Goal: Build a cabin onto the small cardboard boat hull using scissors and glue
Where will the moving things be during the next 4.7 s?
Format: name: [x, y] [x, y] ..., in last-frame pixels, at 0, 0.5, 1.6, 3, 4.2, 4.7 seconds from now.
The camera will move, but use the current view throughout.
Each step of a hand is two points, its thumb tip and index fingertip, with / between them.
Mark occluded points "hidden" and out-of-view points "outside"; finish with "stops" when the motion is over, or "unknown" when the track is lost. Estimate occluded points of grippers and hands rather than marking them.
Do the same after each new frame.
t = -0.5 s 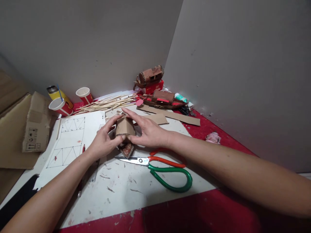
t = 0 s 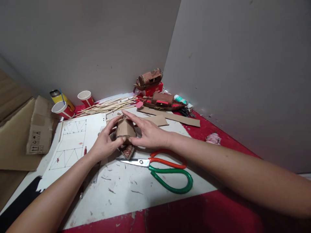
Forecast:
cardboard boat with plain tan cabin: [126, 134] [125, 134] [128, 115] [124, 150] [113, 142] [108, 145]
scissors with orange and green handles: [154, 166] [154, 166] [154, 166] [154, 166] [151, 165] [208, 162]
left hand: [126, 138]/[122, 116] [125, 138]/[121, 115] [106, 125]/[101, 114] [124, 148]/[121, 112] [103, 124]/[114, 117] [96, 127]/[105, 106]
right hand: [130, 139]/[120, 112] [128, 140]/[118, 110] [134, 109]/[145, 85] [155, 141]/[147, 127] [175, 175]/[160, 167] [207, 170]/[199, 166]

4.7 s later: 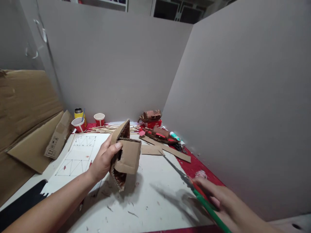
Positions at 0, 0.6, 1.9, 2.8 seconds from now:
cardboard boat with plain tan cabin: [124, 155] [129, 165] [132, 173] [136, 173]
scissors with orange and green handles: [194, 188] [186, 172] [192, 177] [196, 183]
left hand: [122, 141]/[125, 129] [128, 149]/[132, 136] [133, 156]/[139, 142] [138, 163]/[139, 140]
right hand: [194, 196]/[188, 191] [181, 184]/[186, 173] [191, 185]/[195, 179] [197, 190]/[200, 188]

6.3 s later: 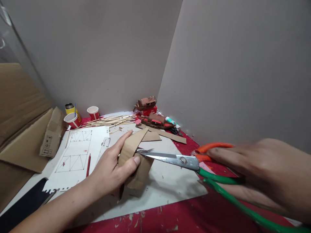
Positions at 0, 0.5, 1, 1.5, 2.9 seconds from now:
cardboard boat with plain tan cabin: [134, 163] [133, 163] [118, 148] [129, 161] [120, 144]
scissors with orange and green handles: [202, 166] [200, 164] [176, 172] [159, 178] [159, 178]
left hand: [140, 155]/[132, 131] [139, 156]/[131, 130] [122, 136]/[120, 117] [134, 148]/[133, 125] [120, 133]/[120, 116]

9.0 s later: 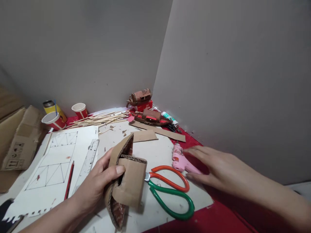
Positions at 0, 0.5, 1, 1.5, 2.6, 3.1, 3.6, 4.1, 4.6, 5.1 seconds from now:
cardboard boat with plain tan cabin: [125, 181] [130, 190] [129, 194] [130, 194] [129, 192] [129, 192] [116, 179] [118, 187] [110, 164] [109, 168]
pink hot glue gun: [185, 164] [199, 166] stops
left hand: [123, 164]/[122, 141] [129, 170]/[131, 149] [130, 173]/[135, 151] [132, 169]/[137, 152] [129, 165]/[135, 150] [130, 167]/[135, 150] [115, 149]/[127, 153] [120, 159]/[136, 170] [108, 145]/[120, 147] [108, 148]/[121, 149]
right hand: [185, 167]/[183, 156] [136, 229]/[142, 153] [134, 219]/[139, 160] [136, 222]/[136, 159] [136, 223]/[146, 161] [135, 219]/[140, 161] [149, 183]/[161, 135] [142, 154]/[138, 155] [146, 158]/[141, 155] [153, 195]/[145, 195]

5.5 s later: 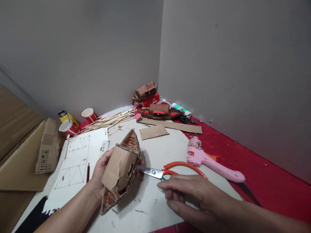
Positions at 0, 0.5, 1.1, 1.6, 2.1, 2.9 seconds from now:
cardboard boat with plain tan cabin: [120, 172] [119, 183] [116, 165] [121, 157] [134, 166] [139, 161]
left hand: [117, 150]/[131, 152] [116, 159]/[123, 155] [111, 147]/[124, 148] [112, 146]/[117, 137] [124, 160]/[124, 147] [128, 169]/[131, 142]
right hand: [168, 200]/[158, 196] [172, 198]/[163, 197] [172, 195]/[161, 192] [171, 187]/[187, 212] [169, 228]/[145, 194] [173, 182]/[158, 156]

